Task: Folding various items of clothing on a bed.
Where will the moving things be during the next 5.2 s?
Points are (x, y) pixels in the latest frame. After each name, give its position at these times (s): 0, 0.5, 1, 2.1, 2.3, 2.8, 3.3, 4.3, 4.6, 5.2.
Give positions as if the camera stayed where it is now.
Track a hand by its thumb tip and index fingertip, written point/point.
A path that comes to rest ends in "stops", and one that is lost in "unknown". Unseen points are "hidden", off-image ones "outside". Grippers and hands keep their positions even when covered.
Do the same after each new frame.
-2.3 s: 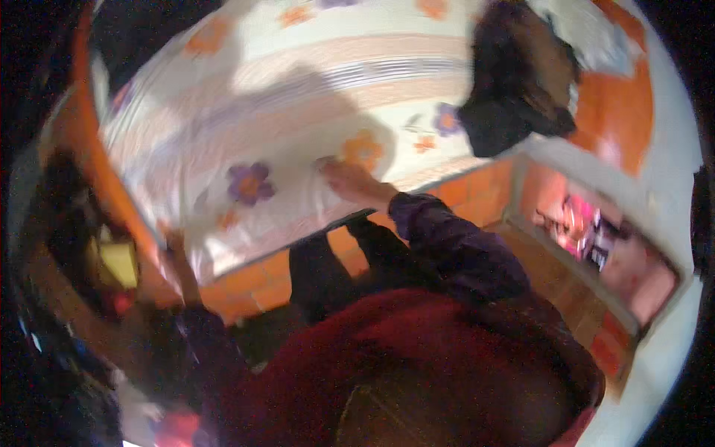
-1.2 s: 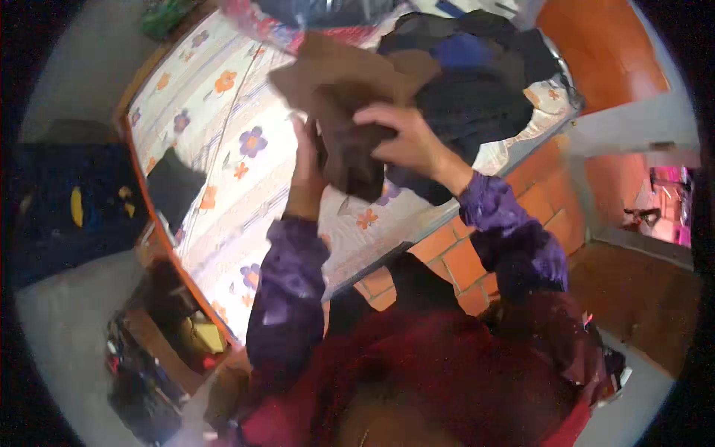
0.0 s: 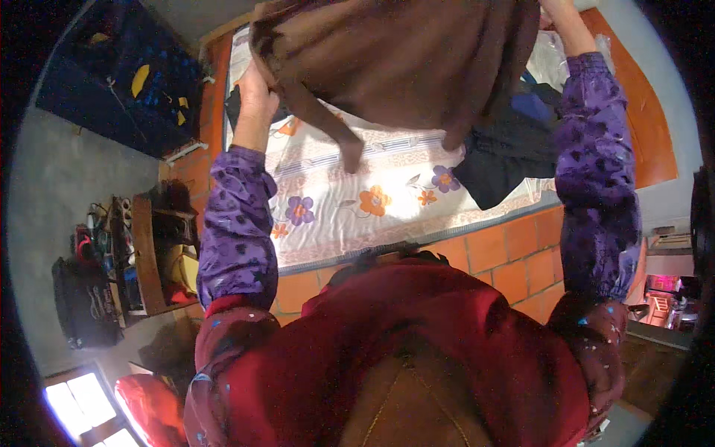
brown trousers: (397, 61) (414, 121) (404, 82) (370, 165) (363, 153) (394, 115) (395, 86) (379, 113) (373, 114) (360, 110)
left hand: (259, 48)/(275, 43) (263, 24)/(264, 18) (207, 78)/(207, 71) (327, 225)/(324, 202) (342, 217)/(335, 195) (334, 87)/(331, 83) (332, 43)/(323, 42) outside outside outside
right hand: outside outside (531, 76)/(523, 64) (432, 189)/(427, 184) (426, 161)/(420, 155) (446, 104)/(444, 94) (444, 57)/(445, 53) outside outside (401, 43)/(399, 19)

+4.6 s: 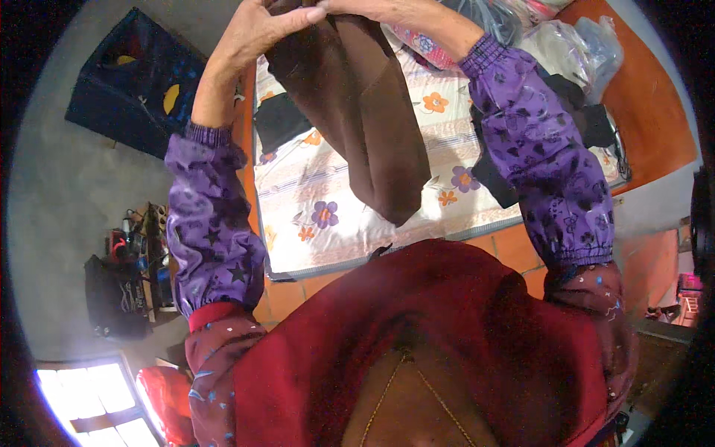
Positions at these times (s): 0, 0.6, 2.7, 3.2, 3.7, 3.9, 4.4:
brown trousers: (360, 112) (352, 109) (189, 147) (235, 124) (291, 74) (324, 57) (305, 58)
right hand: (321, 3)/outside (365, 47)/(364, 28) (337, 176)/(339, 173) (460, 28)/(451, 17) outside (532, 9)/(532, 2) outside

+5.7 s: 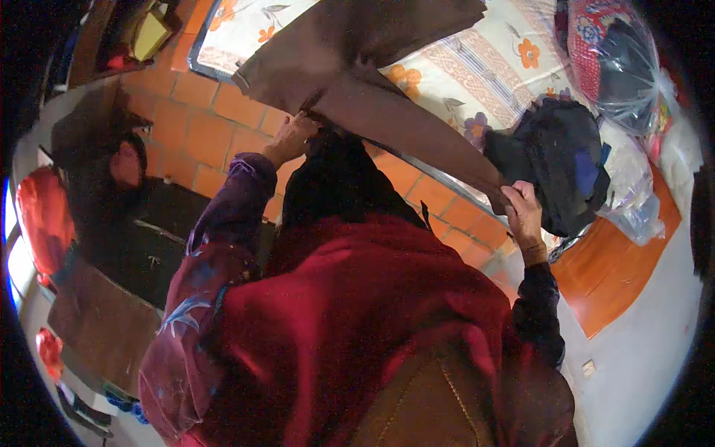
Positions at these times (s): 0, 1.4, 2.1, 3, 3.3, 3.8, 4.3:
brown trousers: (357, 73) (362, 32) (367, 34) (427, 1) outside hidden outside
left hand: (315, 139)/(321, 128) (268, 62)/(263, 55) (253, 65)/(252, 65) (387, 18)/(387, 27) outside unknown
right hand: (510, 206)/(506, 190) (362, 109)/(368, 113) (323, 100)/(321, 91) (419, 129)/(411, 130) (413, 130)/(407, 132) (405, 133)/(401, 134) (410, 127)/(407, 130)

